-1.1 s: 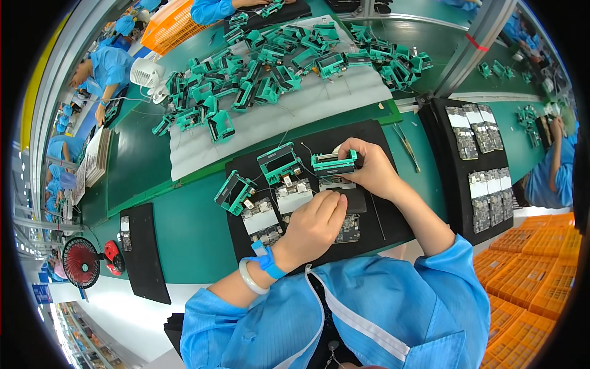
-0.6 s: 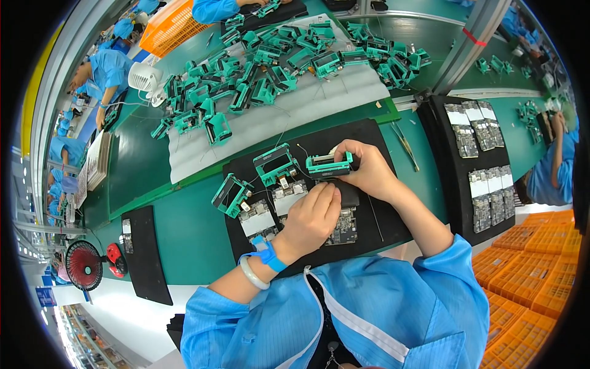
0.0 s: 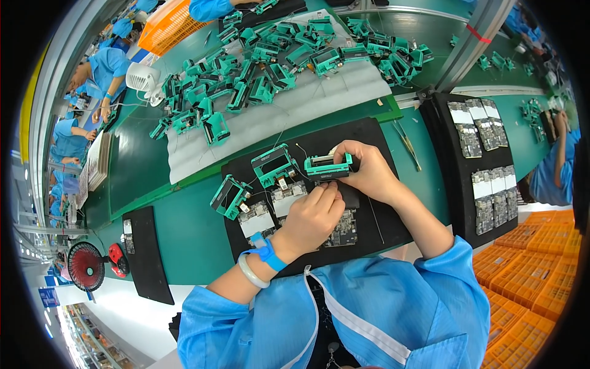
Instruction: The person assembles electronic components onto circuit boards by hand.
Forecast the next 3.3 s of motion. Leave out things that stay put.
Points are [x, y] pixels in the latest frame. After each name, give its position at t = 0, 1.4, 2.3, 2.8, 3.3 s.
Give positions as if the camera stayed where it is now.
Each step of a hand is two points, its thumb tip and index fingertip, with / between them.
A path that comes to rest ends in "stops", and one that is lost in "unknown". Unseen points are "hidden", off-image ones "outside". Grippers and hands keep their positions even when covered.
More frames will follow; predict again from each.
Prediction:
green plastic housing: [329, 167] [319, 145] [109, 180] [111, 162] [91, 197]
small dark grey square pad: [348, 197] [238, 245] [123, 256] [126, 176] [156, 221]
black foam tray with three circuit boards: [312, 192] [307, 207] [140, 201] [127, 158] [106, 194]
left hand: [335, 206]/[335, 199] [233, 246]/[234, 252] [122, 262]/[123, 248] [124, 179]/[127, 178] [151, 224]/[158, 231]
right hand: [337, 177]/[341, 164] [399, 190]/[400, 172] [244, 174]/[241, 133] [376, 131]/[361, 101] unknown

